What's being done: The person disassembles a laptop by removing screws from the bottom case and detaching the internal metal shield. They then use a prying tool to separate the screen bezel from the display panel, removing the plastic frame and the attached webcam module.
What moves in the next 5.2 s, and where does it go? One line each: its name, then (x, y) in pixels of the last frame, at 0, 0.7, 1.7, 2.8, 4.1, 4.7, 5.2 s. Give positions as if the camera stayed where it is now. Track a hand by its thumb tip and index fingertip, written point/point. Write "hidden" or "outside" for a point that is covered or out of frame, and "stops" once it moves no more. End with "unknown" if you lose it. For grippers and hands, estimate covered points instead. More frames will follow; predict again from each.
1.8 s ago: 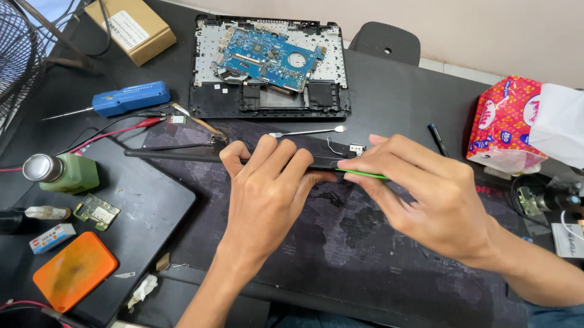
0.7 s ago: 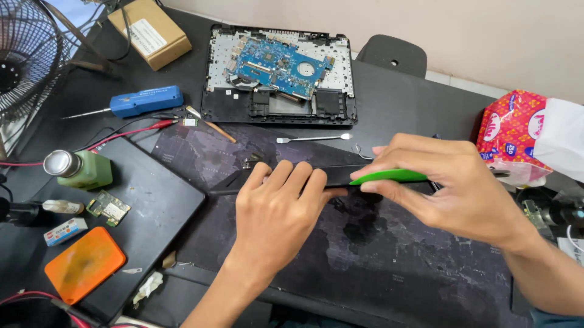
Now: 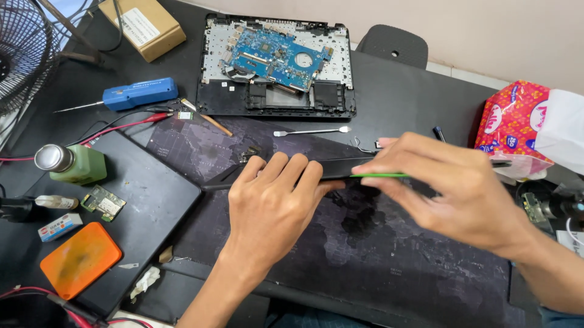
laptop display panel with lid and hinges: (349, 171) (351, 173) (356, 167) (362, 167) (357, 166) (366, 168) (336, 200)
green plastic pry tool: (385, 176) (394, 171) (351, 164) (286, 170) (271, 161) (394, 179) (445, 186)
black plastic screen bezel: (349, 177) (351, 180) (356, 169) (362, 169) (357, 168) (366, 170) (336, 200)
left hand: (336, 188)/(308, 190) (338, 189)/(310, 191) (281, 184)/(274, 168) (280, 179)/(265, 166) (276, 170)/(262, 165) (283, 189)/(274, 169) (271, 243)/(200, 189)
right hand: (373, 190)/(362, 171) (375, 186)/(366, 169) (337, 181)/(327, 164) (278, 183)/(264, 166) (256, 173)/(251, 158) (520, 118)/(505, 127) (447, 176)/(432, 182)

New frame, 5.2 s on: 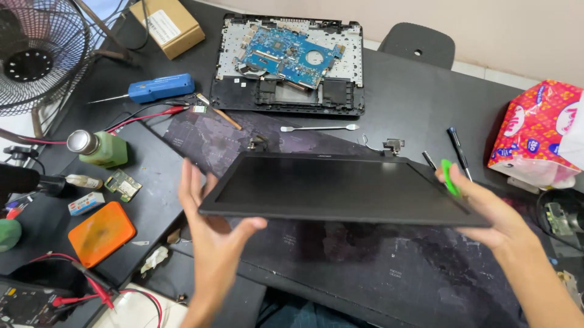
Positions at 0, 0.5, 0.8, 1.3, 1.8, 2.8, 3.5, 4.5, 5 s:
laptop display panel with lid and hinges: (333, 187) (302, 214) (303, 124) (420, 148) (444, 204) (418, 209) (391, 186) (364, 158) (346, 129)
green plastic pry tool: (450, 178) (404, 234) (392, 209) (391, 259) (503, 300) (557, 237) outside outside (403, 164)
black plastic screen bezel: (333, 187) (302, 214) (303, 124) (420, 150) (443, 226) (416, 237) (390, 189) (364, 160) (346, 129)
left hand: (265, 220)/(201, 168) (221, 225)/(214, 212) (241, 164)/(218, 133) (302, 169)/(301, 143) (327, 226)/(341, 202) (356, 222)/(363, 242) (516, 173)/(549, 153) (514, 141)/(555, 122) (330, 113)/(314, 109)
right hand: (452, 167)/(437, 174) (397, 231)/(392, 231) (387, 206)/(378, 206) (379, 274)/(374, 263) (478, 308)/(472, 271) (529, 232)/(532, 217) outside outside/(565, 139) (397, 179)/(401, 168)

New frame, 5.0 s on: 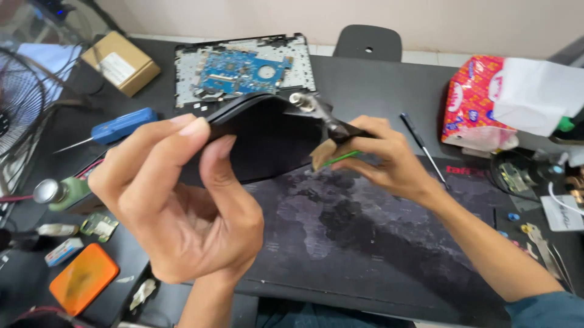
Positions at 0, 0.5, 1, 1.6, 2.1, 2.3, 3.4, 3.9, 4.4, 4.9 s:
laptop display panel with lid and hinges: (265, 138) (289, 180) (280, 171) (294, 159) (289, 160) (286, 162) (293, 160) (300, 159) (285, 155) (284, 153)
green plastic pry tool: (341, 159) (353, 176) (306, 168) (232, 152) (232, 161) (234, 160) (237, 158) (245, 154) (321, 126) (486, 89)
black plastic screen bezel: (265, 138) (289, 182) (280, 173) (294, 161) (289, 161) (287, 163) (294, 161) (300, 161) (286, 158) (284, 155)
left hand: (218, 132)/(190, 133) (182, 209)/(153, 199) (197, 194)/(159, 189) (199, 197)/(168, 191) (199, 195)/(172, 189) (200, 197)/(173, 189) (200, 203)/(172, 188) (206, 207)/(174, 196) (208, 193)/(164, 195) (315, 153)/(323, 129)
right hand: (339, 173)/(340, 162) (357, 183)/(347, 173) (294, 176)/(292, 163) (231, 162)/(218, 149) (225, 174)/(210, 161) (227, 173)/(216, 160) (233, 166)/(216, 151) (243, 169)/(225, 152) (307, 124)/(309, 113) (458, 104)/(437, 102)

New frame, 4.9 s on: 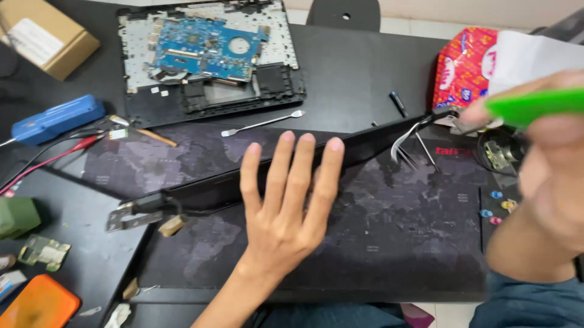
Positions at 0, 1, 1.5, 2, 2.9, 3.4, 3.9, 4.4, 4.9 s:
laptop display panel with lid and hinges: (283, 171) (289, 180) (279, 187) (278, 186) (277, 193) (277, 190) (274, 189) (286, 173) (283, 165)
green plastic pry tool: (538, 105) (427, 115) (450, 113) (421, 122) (473, 114) (462, 123) (456, 129) (486, 95) (403, 157)
black plastic screen bezel: (283, 173) (288, 183) (279, 190) (278, 188) (277, 196) (277, 193) (273, 191) (286, 173) (283, 165)
left hand: (320, 169)/(333, 143) (330, 169)/(337, 147) (331, 170)/(338, 158) (333, 171)/(340, 157) (333, 182)/(340, 169) (332, 177)/(339, 165) (334, 177)/(339, 167) (336, 151)/(332, 139) (344, 146)/(353, 116)
right hand: (498, 119)/(472, 113) (420, 138)/(402, 122) (438, 141)/(421, 122) (420, 151)/(403, 132) (466, 136)/(447, 125) (468, 144)/(445, 123) (458, 150)/(440, 131) (484, 95)/(479, 85) (393, 162)/(388, 151)

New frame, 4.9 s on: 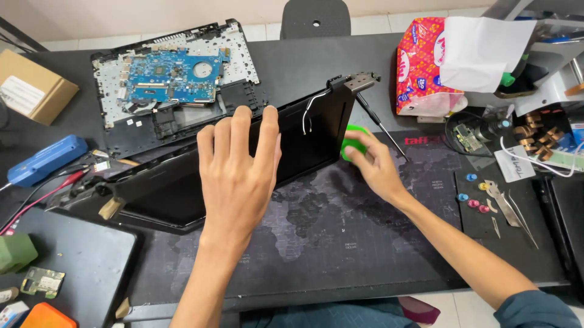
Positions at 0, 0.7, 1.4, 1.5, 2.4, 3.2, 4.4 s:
laptop display panel with lid and hinges: (233, 164) (256, 173) (266, 168) (266, 168) (267, 168) (268, 163) (239, 205)
green plastic pry tool: (355, 142) (378, 193) (382, 148) (379, 144) (387, 149) (393, 184) (348, 180)
black plastic screen bezel: (233, 164) (256, 174) (266, 168) (266, 168) (266, 167) (266, 162) (237, 205)
left hand: (272, 137)/(267, 108) (246, 117)/(235, 84) (256, 115)/(246, 86) (257, 115)/(249, 86) (272, 116)/(266, 91) (268, 110)/(263, 84) (249, 156)/(238, 138)
right hand: (347, 148)/(341, 138) (346, 223)/(361, 202) (364, 130)/(360, 121) (358, 125)/(356, 118) (356, 136)/(357, 133) (367, 170)/(369, 165) (323, 186)/(333, 177)

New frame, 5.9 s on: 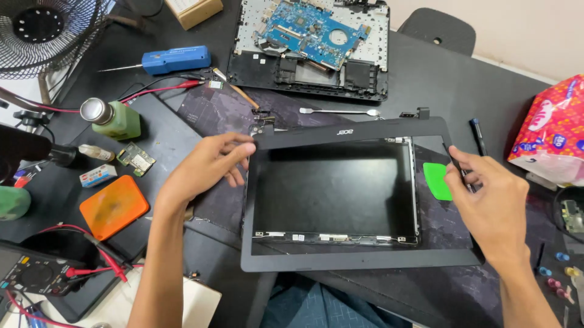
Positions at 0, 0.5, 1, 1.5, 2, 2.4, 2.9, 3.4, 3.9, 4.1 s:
black plastic screen bezel: (356, 196) (329, 103) (342, 49) (311, 46) (324, 40) (317, 31) stops
left hand: (248, 146)/(250, 150) (190, 57)/(196, 37) (372, 50)/(370, 13) (238, 90)/(201, 58) (235, 68)/(212, 51) (237, 52)/(226, 41) (252, 74)/(236, 55) (319, 133)/(311, 127) (339, 136)/(333, 119) (348, 125)/(337, 118)
right hand: (450, 167)/(456, 147) (461, 86)/(490, 56) (367, 168)/(387, 92) (429, 90)/(421, 77) (408, 61)/(399, 52) (402, 49)/(396, 43) (396, 57)/(403, 40) (406, 217)/(397, 208) (390, 259)/(385, 249) (387, 267)/(383, 253)

